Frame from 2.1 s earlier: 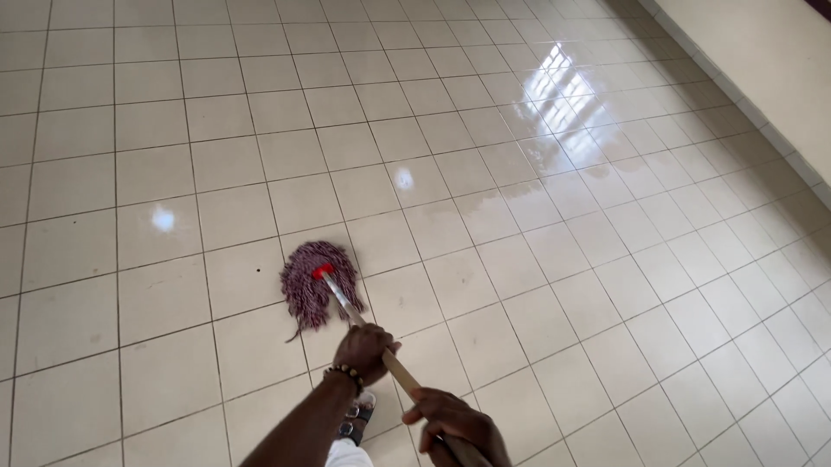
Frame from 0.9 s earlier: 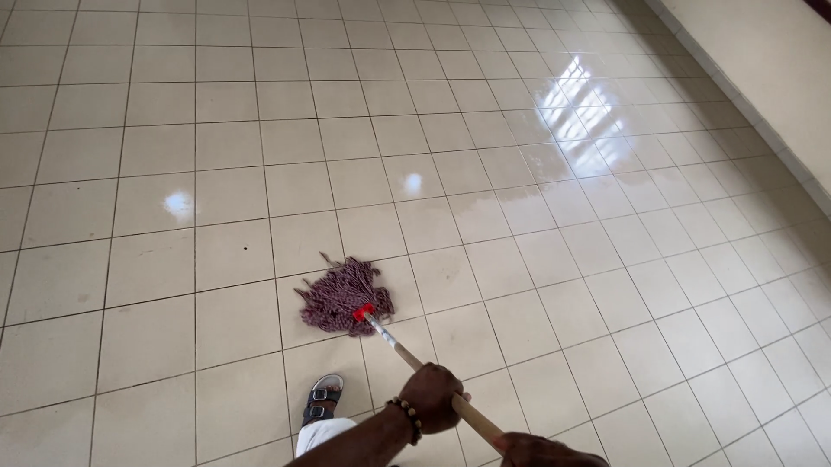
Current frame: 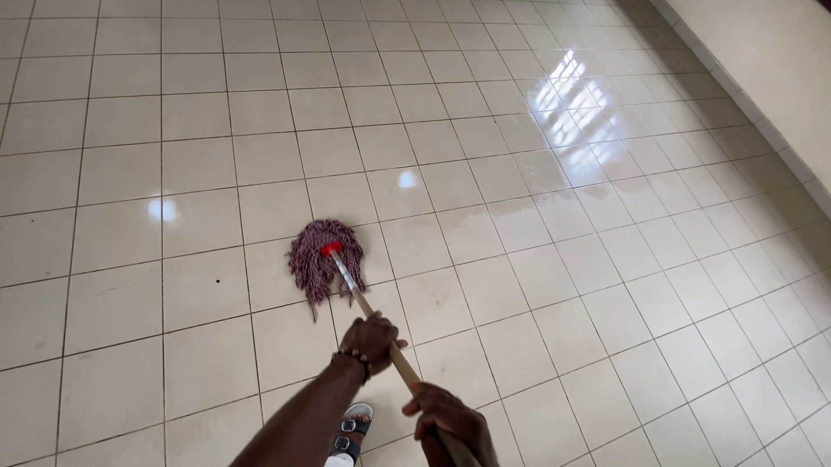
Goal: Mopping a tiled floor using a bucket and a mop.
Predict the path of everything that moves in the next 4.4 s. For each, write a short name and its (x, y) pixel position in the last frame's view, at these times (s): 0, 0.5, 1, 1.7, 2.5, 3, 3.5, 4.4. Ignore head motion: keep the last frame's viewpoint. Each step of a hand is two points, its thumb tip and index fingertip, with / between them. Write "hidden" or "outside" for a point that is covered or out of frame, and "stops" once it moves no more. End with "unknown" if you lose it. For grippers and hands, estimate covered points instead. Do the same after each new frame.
purple string mop with wooden handle: (332, 250) (353, 267) (461, 424) (423, 291) (431, 273) (543, 394) (536, 318) (530, 253)
left hand: (403, 344)/(388, 345) (433, 373)/(411, 367) outside (498, 378)/(492, 386) (511, 371)/(495, 366) outside (597, 390)/(586, 401) (578, 318)/(553, 313)
right hand: (428, 422)/(430, 409) (465, 453)/(474, 465) outside (563, 465)/outside (579, 440)/(574, 434) outside outside (674, 345)/(672, 344)

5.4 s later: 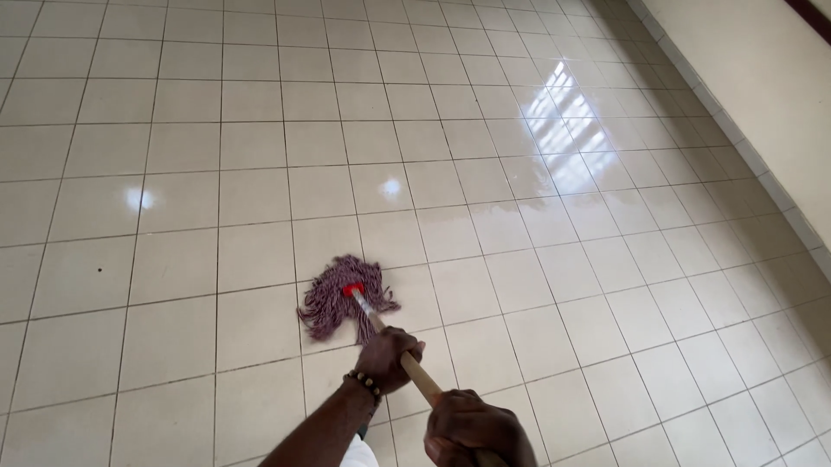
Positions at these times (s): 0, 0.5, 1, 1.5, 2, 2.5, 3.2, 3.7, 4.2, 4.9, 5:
purple string mop with wooden handle: (353, 291) (355, 201) (383, 273) (435, 370) (438, 303) (425, 170) (465, 253) (529, 324) (512, 210) (516, 229) (529, 255)
left hand: (424, 349)/(408, 361) (403, 283)/(391, 283) (466, 357)/(451, 360) (543, 400)/(525, 417) (529, 322)/(513, 337) (461, 246)/(451, 252) (545, 320)/(518, 330) (607, 347)/(593, 366) (549, 272)/(537, 282) (584, 304)/(556, 309) (616, 322)/(586, 330)
right hand: (425, 441)/(449, 445) (406, 318)/(417, 309) (519, 413)/(530, 425) outside (629, 341)/(640, 359) (505, 259)/(515, 265) (608, 354)/(627, 366) (736, 379)/(756, 403) (625, 304)/(642, 293) (633, 356)/(642, 356) (661, 374)/(667, 373)

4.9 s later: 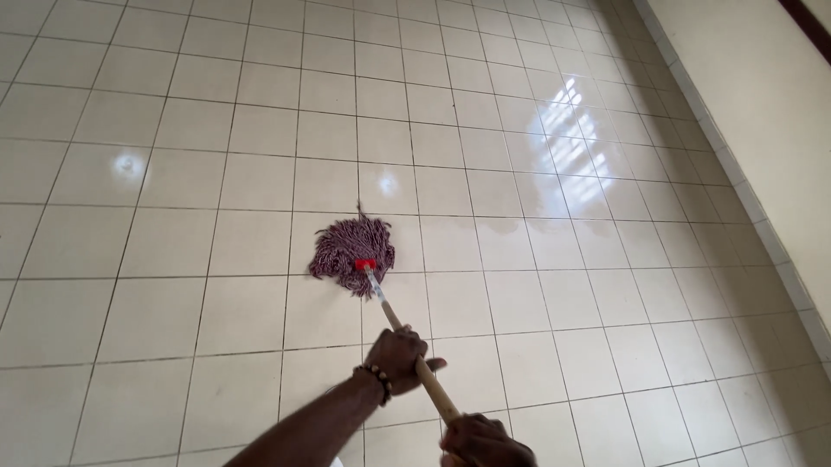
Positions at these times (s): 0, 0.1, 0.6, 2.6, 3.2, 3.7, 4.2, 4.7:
purple string mop with wooden handle: (366, 266) (375, 298) (435, 425) (504, 341) (507, 224) (566, 307) (635, 392) (582, 248)
left hand: (440, 365)/(411, 366) (466, 394)/(431, 399) (537, 460)/outside (574, 404)/(557, 415) (540, 312)/(520, 291) (618, 392)/(580, 385) (672, 416)/(644, 431) (605, 312)/(586, 322)
right hand: (451, 450)/(459, 452) outside outside outside (593, 338)/(593, 341) (707, 446)/(715, 443) outside (678, 377)/(694, 386)

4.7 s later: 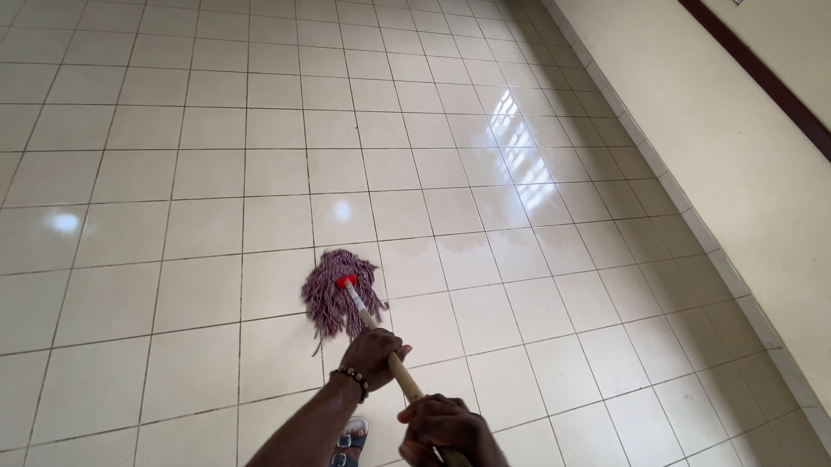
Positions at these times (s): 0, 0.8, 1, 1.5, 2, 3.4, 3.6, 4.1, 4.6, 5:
purple string mop with wooden handle: (347, 282) (386, 330) (431, 387) (484, 385) (464, 239) (553, 344) (538, 288) (535, 232) (595, 328) (654, 363)
left hand: (410, 348)/(390, 362) (479, 411)/(454, 421) (555, 455)/outside (567, 403)/(546, 420) (506, 306)/(495, 319) (621, 402)/(609, 410) (592, 353)/(582, 361) (561, 324)/(542, 318) (689, 400)/(650, 403) (708, 405)/(686, 423)
right hand: (405, 443)/(422, 453) outside unknown

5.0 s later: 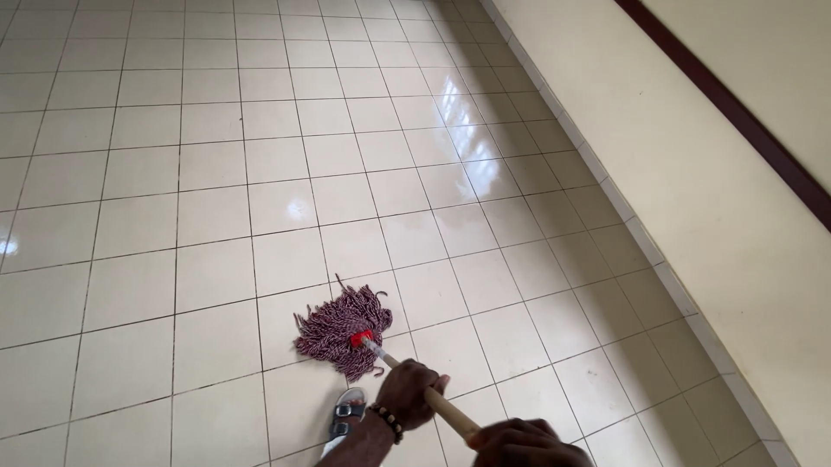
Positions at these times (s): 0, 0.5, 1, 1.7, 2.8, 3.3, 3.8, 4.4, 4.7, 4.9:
purple string mop with wooden handle: (364, 339) (362, 220) (374, 218) (480, 344) (458, 220) (550, 308) (549, 250) (514, 196) (544, 235) (577, 277)
left hand: (447, 381)/(424, 403) (412, 294)/(398, 300) (444, 313)/(412, 312) (577, 384)/(558, 404) (522, 313)/(501, 306) (657, 358)/(642, 371) (601, 313)/(592, 324) (566, 282)/(549, 279) (633, 307)/(602, 313) (685, 328)/(656, 341)
right hand: (474, 451)/(485, 465) (410, 336)/(424, 334) (444, 329)/(450, 327) (621, 421)/(618, 426) (562, 349)/(562, 353) unknown

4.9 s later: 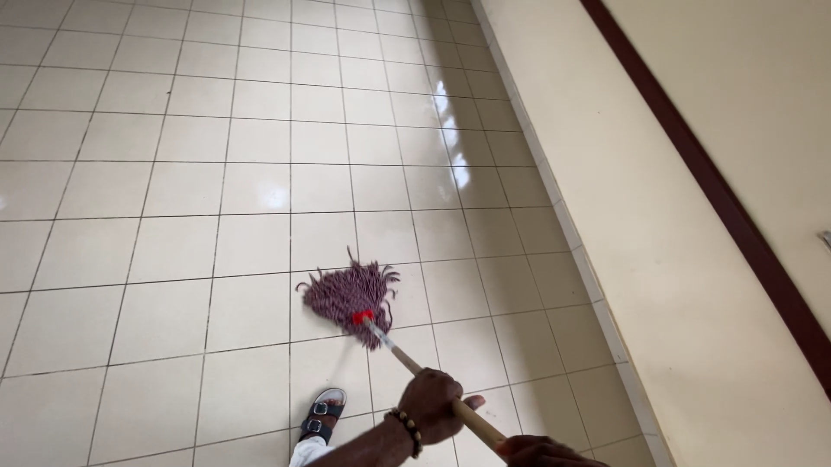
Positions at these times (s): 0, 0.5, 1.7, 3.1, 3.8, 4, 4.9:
purple string mop with wooden handle: (365, 318) (397, 310) (460, 313) (505, 221) (604, 330) (594, 295) (598, 231)
left hand: (480, 403)/(446, 413) (476, 387)/(458, 400) (554, 398)/(528, 408) (534, 326)/(515, 316) (662, 385)/(641, 397) (640, 351)/(624, 361) (619, 323)/(602, 317)
right hand: (457, 446)/(454, 441) (488, 436)/(474, 440) (597, 444)/(597, 453) (581, 378)/(592, 384) (748, 450)/(760, 460) (710, 406)/(721, 414) (736, 345)/(739, 346)

